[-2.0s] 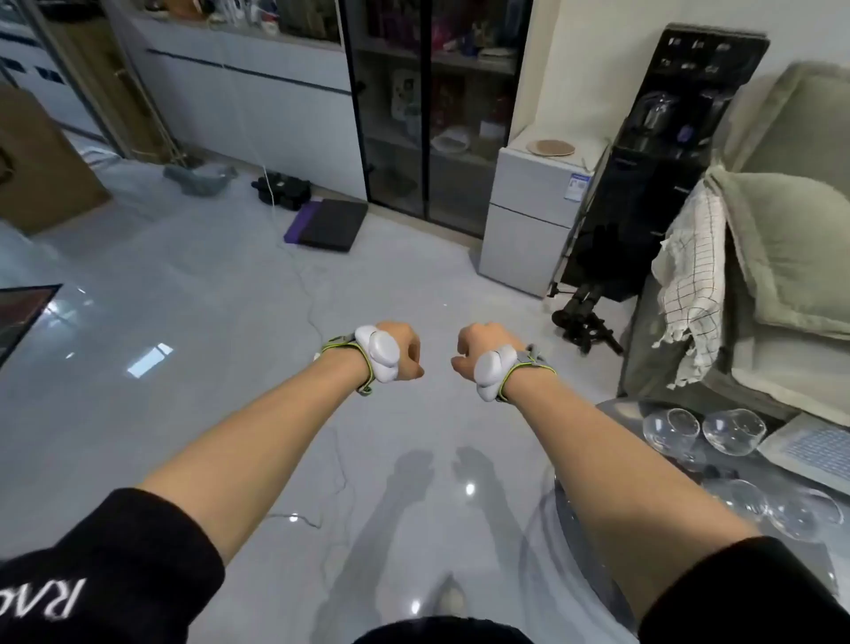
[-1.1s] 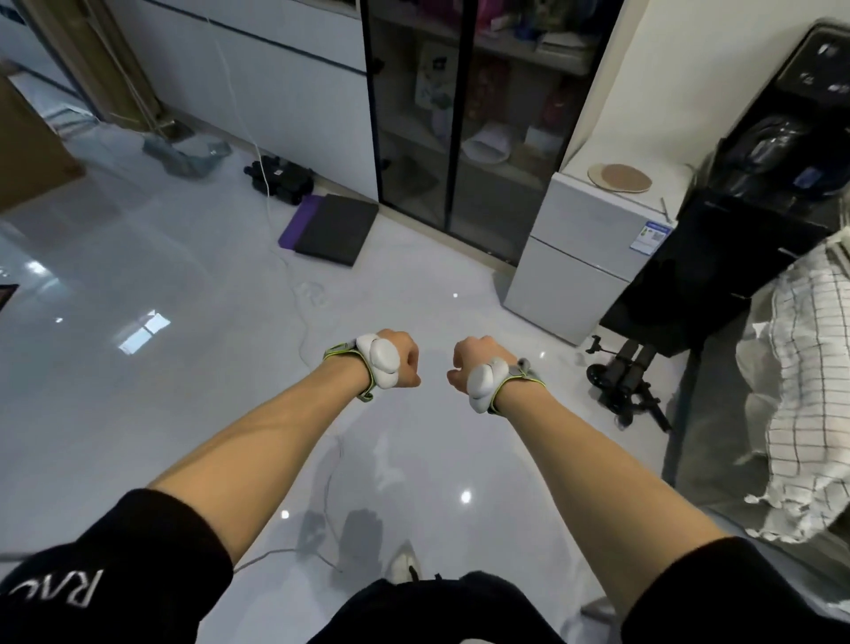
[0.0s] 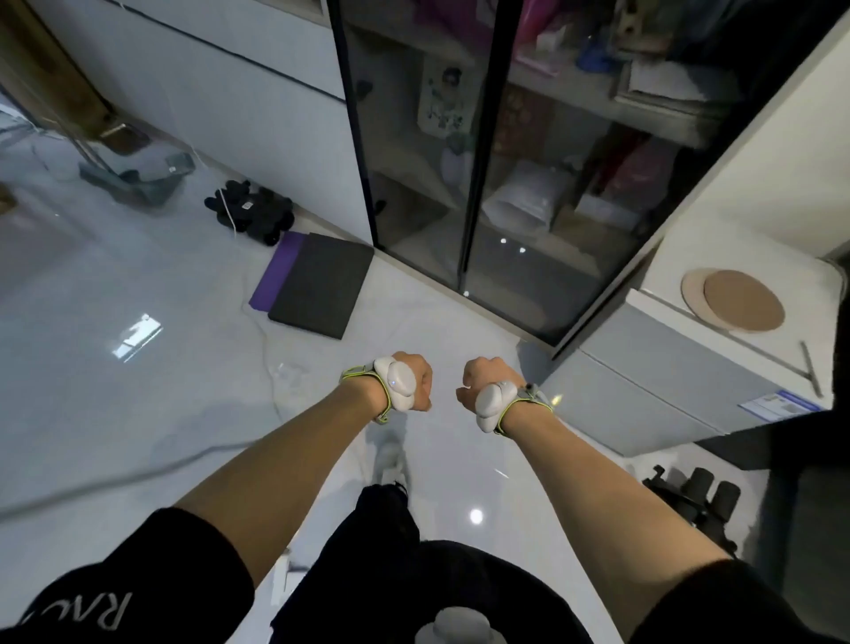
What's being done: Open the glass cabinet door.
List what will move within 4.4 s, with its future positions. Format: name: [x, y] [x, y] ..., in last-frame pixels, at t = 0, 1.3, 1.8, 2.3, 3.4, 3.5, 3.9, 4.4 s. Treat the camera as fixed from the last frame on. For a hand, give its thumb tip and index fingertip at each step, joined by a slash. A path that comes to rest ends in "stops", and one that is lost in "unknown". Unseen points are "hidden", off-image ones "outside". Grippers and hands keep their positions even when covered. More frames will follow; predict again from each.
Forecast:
black-framed glass cabinet door: [598, 166] [598, 166] [658, 108] [634, 124] [610, 142] [611, 142] [631, 161] [684, 202]
left hand: [425, 399]/[425, 393] [442, 159]/[445, 153] [454, 148]/[454, 154] [446, 156]/[447, 161] [453, 205]/[451, 214] [456, 217]/[455, 223] [469, 234]/[469, 241] [514, 265]/[507, 270]
right hand: [464, 390]/[471, 387] [478, 160]/[481, 165] [489, 138]/[486, 144] [484, 142]/[486, 145] [448, 195]/[466, 216] [451, 193]/[469, 224] [468, 209]/[490, 245] [519, 289]/[529, 309]

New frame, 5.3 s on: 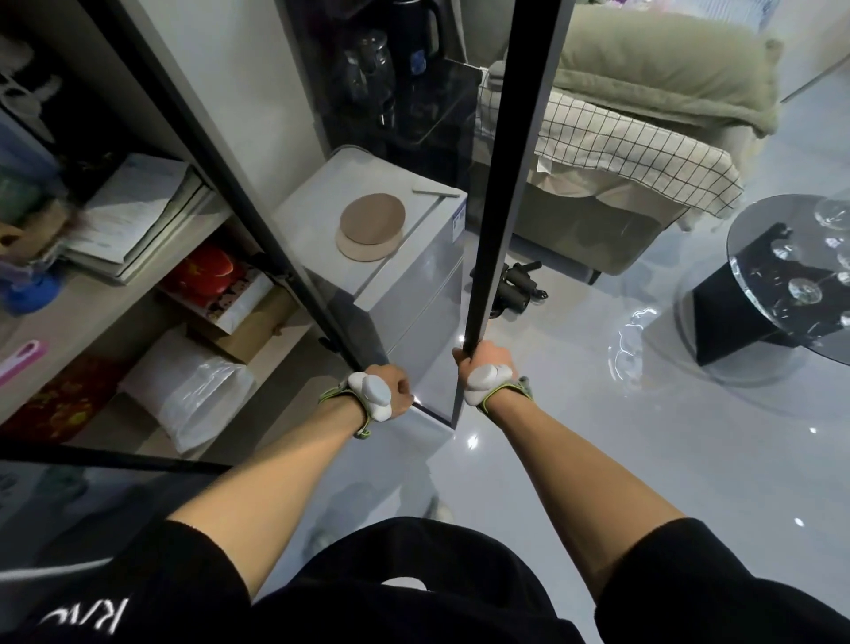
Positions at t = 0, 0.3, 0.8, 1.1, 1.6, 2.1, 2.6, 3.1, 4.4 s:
black-framed glass cabinet door: [392, 212] [395, 229] [402, 291] stops
black-framed glass cabinet door: [73, 511] [73, 511] [73, 511] [73, 511] outside outside outside outside outside
left hand: [407, 391]/[399, 392] [355, 400]/[353, 407] [198, 452]/[204, 451] [123, 462]/[123, 446] [95, 453]/[80, 431] [139, 530]/[125, 502] [165, 615]/[132, 563] outside outside
right hand: [463, 354]/[468, 359] [407, 395]/[423, 396] [243, 436]/[254, 422] [172, 460]/[182, 451] [181, 433]/[185, 424] [197, 460]/[195, 454] [191, 521]/[190, 513] [192, 594]/[188, 588] outside

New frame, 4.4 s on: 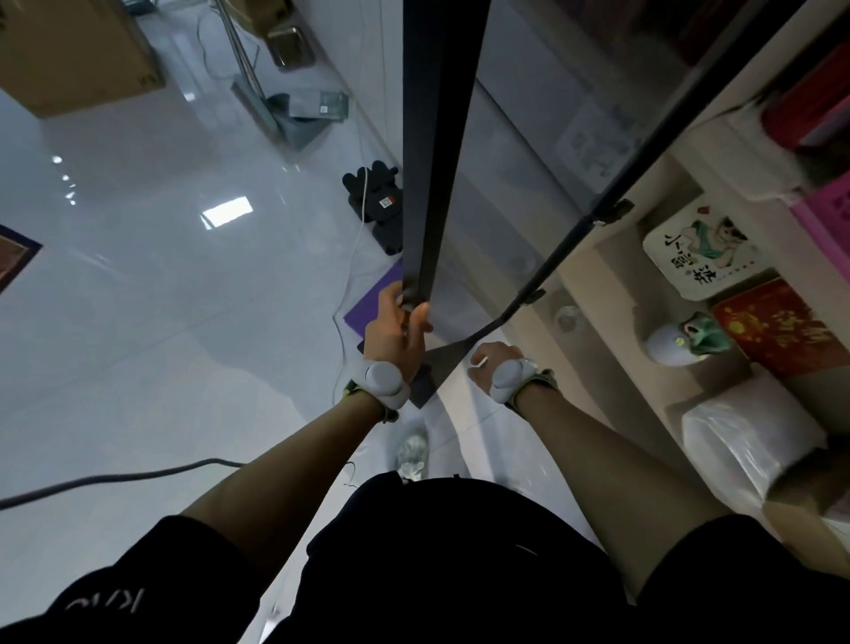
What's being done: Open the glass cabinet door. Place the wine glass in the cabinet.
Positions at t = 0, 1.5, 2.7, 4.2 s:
black-framed glass cabinet door: [545, 153] [468, 178] hidden hidden
left hand: [420, 302]/[401, 282] [495, 418]/[479, 419] outside outside
right hand: [469, 365]/[476, 361] [537, 413]/[539, 404] outside outside

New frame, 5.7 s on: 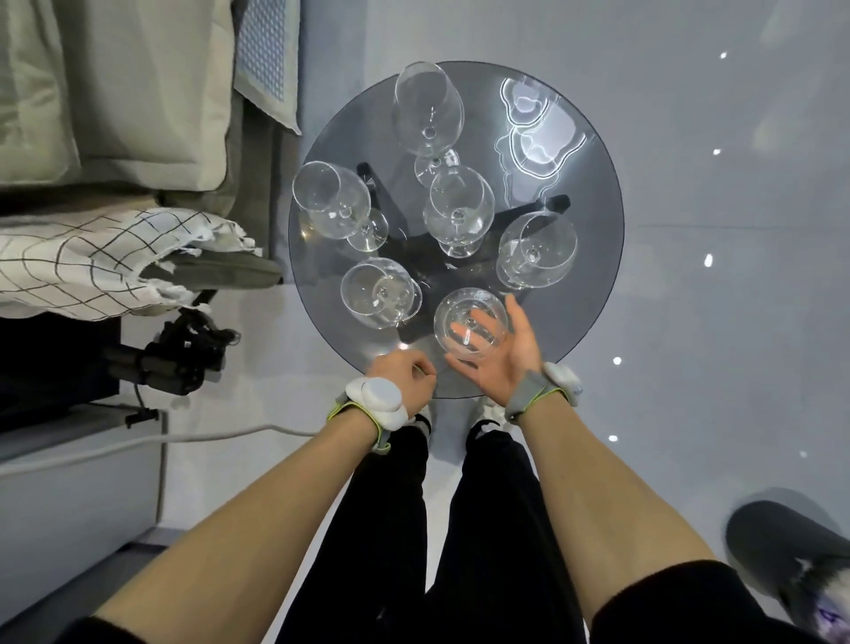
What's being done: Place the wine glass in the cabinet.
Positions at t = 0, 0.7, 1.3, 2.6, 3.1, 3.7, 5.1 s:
clear wine glass: [470, 325] [477, 326] [479, 330] [298, 422] [168, 641] outside outside
clear wine glass: [382, 293] [382, 293] [399, 295] [195, 563] outside outside outside
left hand: [426, 374]/[434, 376] [362, 332]/[371, 328] [354, 266]/[393, 277] outside/[130, 625] outside outside unknown
right hand: [503, 295]/[463, 311] [480, 295]/[445, 310] [476, 298]/[443, 312] [185, 507]/[204, 528] outside outside unknown

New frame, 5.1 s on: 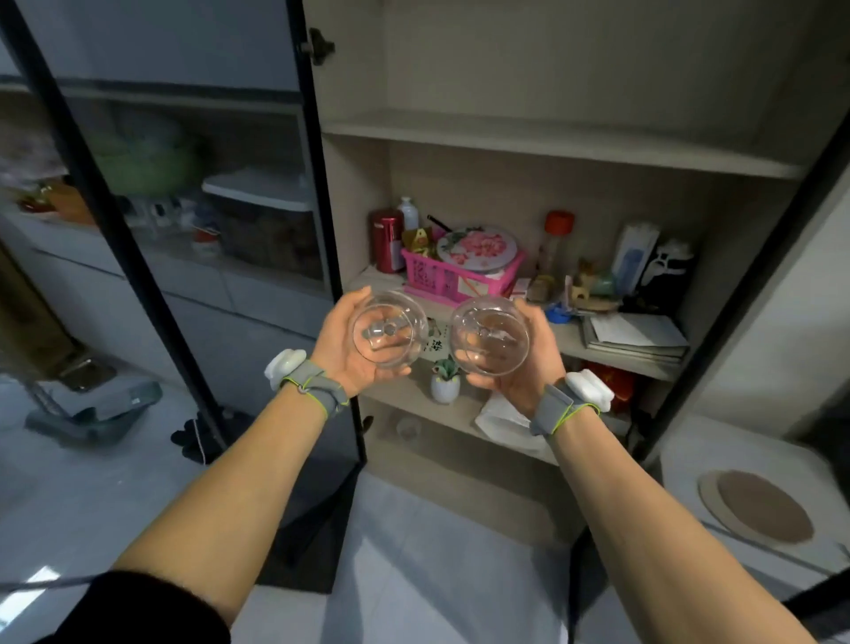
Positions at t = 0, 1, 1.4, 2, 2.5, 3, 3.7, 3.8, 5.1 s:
clear wine glass: [489, 336] [448, 109] [480, 57] [493, 36] [470, 44] [477, 56] [475, 67] [474, 68] [461, 61]
clear wine glass: [388, 329] [347, 123] [388, 75] [420, 53] [416, 54] [420, 58] [416, 60] [417, 60] [406, 65]
left hand: [377, 291]/[408, 315] [340, 87]/[373, 114] [382, 40]/[402, 61] [427, 41]/[434, 52] [431, 61]/[432, 55] [436, 89]/[434, 74] [433, 92]/[427, 73] [434, 92]/[428, 74] [411, 88]/[402, 77]
right hand: [507, 301]/[471, 318] [470, 81]/[452, 98] [497, 36]/[479, 51] [497, 37]/[488, 33] [466, 55]/[470, 37] [460, 81]/[472, 56] [458, 104]/[467, 73] [457, 105]/[468, 73] [416, 105]/[427, 66]

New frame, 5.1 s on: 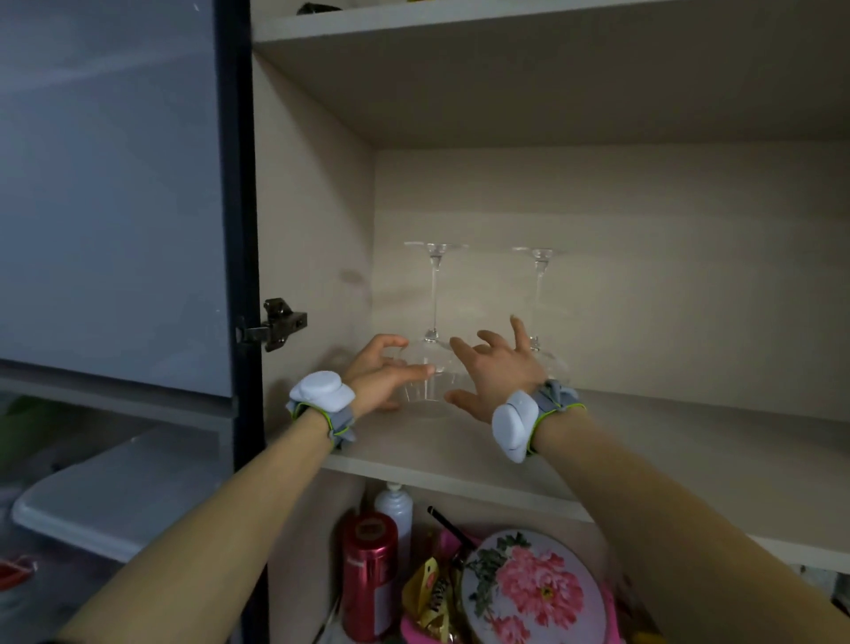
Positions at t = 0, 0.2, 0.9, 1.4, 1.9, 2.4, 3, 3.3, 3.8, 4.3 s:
clear wine glass: [537, 343] [537, 343] [537, 343] [537, 343] [537, 343] [537, 343] [537, 343] [537, 343] [532, 354] [492, 322]
clear wine glass: [432, 340] [420, 336] [391, 322] stops
left hand: [434, 366]/[413, 342] [421, 363]/[401, 339] [392, 347]/[376, 335] [394, 341]/[359, 345] [390, 338]/[369, 368] [390, 337]/[368, 370] [402, 376]/[397, 366] [451, 375]/[449, 361] [517, 379]/[495, 354] [480, 353]/[462, 336]
right hand: [443, 389]/[453, 330] [434, 383]/[445, 342] [401, 360]/[409, 325] [400, 357]/[419, 339] [402, 363]/[413, 333] [407, 361]/[415, 341] [427, 380]/[428, 342] [485, 355]/[477, 327] [538, 360]/[546, 345] [492, 333]/[501, 323]

